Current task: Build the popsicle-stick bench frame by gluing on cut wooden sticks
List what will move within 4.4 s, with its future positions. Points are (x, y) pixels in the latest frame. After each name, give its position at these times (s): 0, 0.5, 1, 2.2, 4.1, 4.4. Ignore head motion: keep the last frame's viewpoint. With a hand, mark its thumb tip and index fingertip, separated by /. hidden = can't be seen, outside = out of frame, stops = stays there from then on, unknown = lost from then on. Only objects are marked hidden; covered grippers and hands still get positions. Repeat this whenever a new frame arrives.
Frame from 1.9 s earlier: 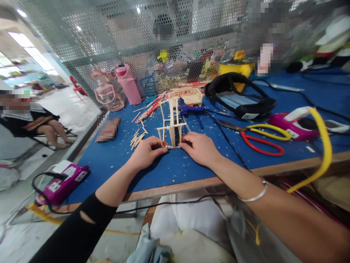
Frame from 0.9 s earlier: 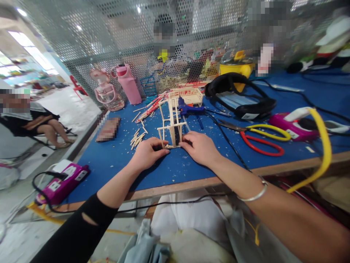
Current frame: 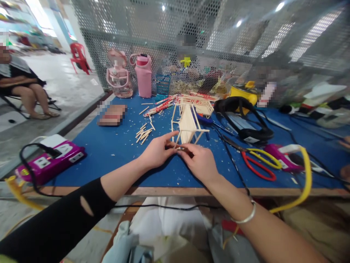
scissors with red and yellow handles: (249, 156) (249, 156) (249, 156) (249, 156) hidden (197, 210)
short wooden stick: hidden hidden hidden hidden (184, 168) (188, 178)
left hand: (177, 150)/(179, 132) (178, 149)/(178, 131) (161, 138)/(164, 128) (142, 125)/(143, 119) (176, 170)/(178, 171) (179, 177)/(181, 180)
right hand: (180, 151)/(178, 147) (180, 150)/(177, 148) (194, 149)/(194, 144) (204, 154)/(205, 156) unknown

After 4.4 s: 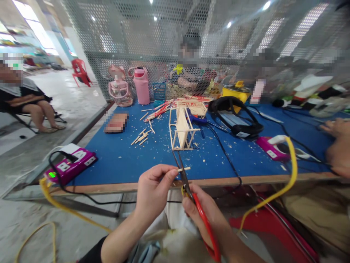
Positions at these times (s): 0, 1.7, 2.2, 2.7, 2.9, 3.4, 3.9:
scissors with red and yellow handles: (191, 194) (173, 156) (219, 180) (239, 146) (239, 147) stops
short wooden stick: (183, 169) (158, 143) (160, 146) (163, 149) (170, 152) (180, 150) (179, 147)
left hand: (176, 169)/(178, 172) (155, 145)/(157, 154) (153, 144)/(157, 149) (162, 151)/(161, 152) (171, 154)/(168, 155) (179, 152)/(178, 153) (169, 143)/(171, 135)
right hand: (181, 196)/(183, 200) (156, 143)/(170, 160) (210, 182)/(220, 185) (239, 148)/(247, 151) (219, 144)/(221, 142) (183, 151)/(180, 153) (182, 146)/(181, 148)

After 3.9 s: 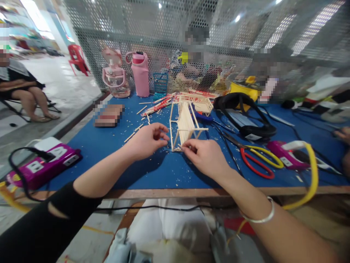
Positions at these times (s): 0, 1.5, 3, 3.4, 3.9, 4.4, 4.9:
scissors with red and yellow handles: (248, 153) (248, 153) hidden (249, 194) (227, 210) (224, 207) (218, 204)
short wooden stick: (180, 149) (177, 146) (182, 162) (189, 163) (202, 176) (201, 181) (196, 183)
left hand: (169, 144)/(171, 134) (177, 146)/(177, 130) (182, 163)/(182, 170) (190, 162)/(190, 174) (205, 178)/(204, 190) (201, 184)/(207, 195) (195, 188)/(204, 194)

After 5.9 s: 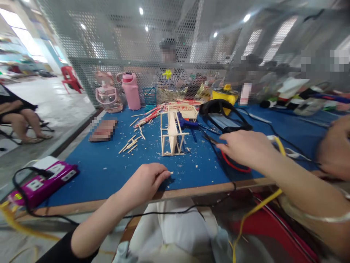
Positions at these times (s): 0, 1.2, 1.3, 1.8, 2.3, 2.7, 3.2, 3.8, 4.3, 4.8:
scissors with red and yellow handles: hidden (226, 151) (226, 151) (226, 151) (226, 151) (226, 151) (226, 151) (226, 151) (226, 151) (219, 170)
short wooden stick: (171, 173) (164, 150) (165, 150) (165, 150) (174, 153) (167, 151) (173, 162) (171, 169) (168, 177) (173, 174)
left hand: (169, 171)/(165, 182) (160, 155)/(161, 131) (163, 154)/(160, 131) (164, 150)/(163, 132) (165, 150)/(163, 132) (165, 150)/(163, 133) (155, 154)/(156, 148) (189, 214)/(186, 233) (170, 176)/(172, 190) (174, 175)/(178, 185)

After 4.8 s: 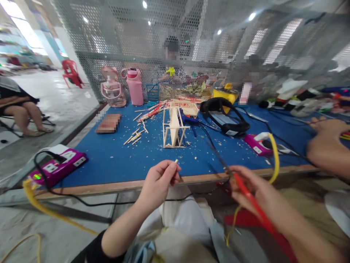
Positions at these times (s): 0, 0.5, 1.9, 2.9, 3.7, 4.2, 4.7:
scissors with red and yellow handles: (217, 162) (202, 193) (201, 193) (202, 195) (247, 169) (229, 147) (229, 147)
short wooden stick: (176, 161) (182, 167) (184, 180) (184, 185) (177, 172) (176, 162) (172, 156)
left hand: (177, 162)/(180, 172) (182, 169)/(188, 179) (184, 181)/(188, 196) (188, 186)/(189, 201) (178, 174)/(172, 188) (177, 161)/(169, 171) (173, 156)/(166, 168)

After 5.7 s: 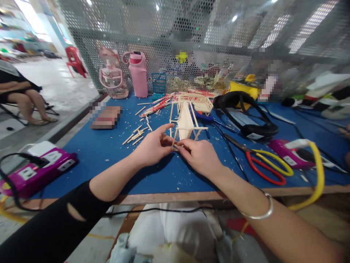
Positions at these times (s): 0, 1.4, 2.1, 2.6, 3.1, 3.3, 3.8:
right hand: (178, 146)/(177, 147) (179, 150)/(176, 146) (177, 150)/(175, 148) (177, 149)/(175, 149) (175, 150)/(174, 148) (185, 151)/(177, 143) (175, 145)/(172, 145)

